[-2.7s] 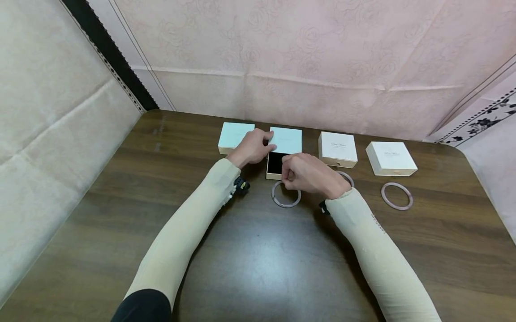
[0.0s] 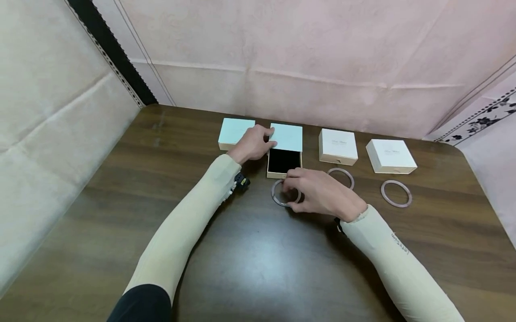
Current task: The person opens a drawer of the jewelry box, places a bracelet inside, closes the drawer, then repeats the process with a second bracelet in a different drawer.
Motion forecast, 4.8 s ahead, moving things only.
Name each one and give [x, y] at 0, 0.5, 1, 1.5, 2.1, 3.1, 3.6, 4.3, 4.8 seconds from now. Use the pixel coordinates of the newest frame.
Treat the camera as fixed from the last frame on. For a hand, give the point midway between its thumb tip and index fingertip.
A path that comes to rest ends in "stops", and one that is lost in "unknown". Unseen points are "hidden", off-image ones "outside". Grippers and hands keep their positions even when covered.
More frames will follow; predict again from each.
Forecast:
pale lilac bangle bracelet: [286, 193] [286, 193] [287, 193] [289, 193] [288, 193] [287, 189] [288, 188] [287, 183] [287, 179]

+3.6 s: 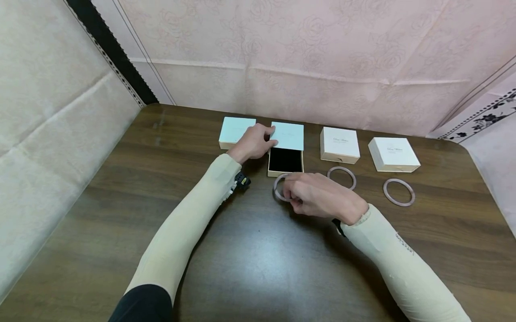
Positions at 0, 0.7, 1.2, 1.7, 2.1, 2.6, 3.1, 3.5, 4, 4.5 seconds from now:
pale lilac bangle bracelet: [289, 187] [287, 182] [288, 179] [287, 175] [287, 173] [286, 170] [286, 169] [286, 166] [286, 162] [286, 162]
right hand: [294, 202] [293, 198] [292, 193] [290, 189] [288, 187] [289, 184] [289, 182] [287, 178] [286, 175] [286, 173]

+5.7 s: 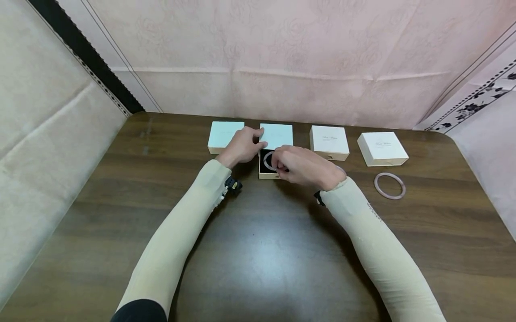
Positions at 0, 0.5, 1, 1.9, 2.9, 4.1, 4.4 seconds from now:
right hand: [276, 171] [275, 169] [274, 170] [275, 170] [283, 175] [280, 180] [283, 180]

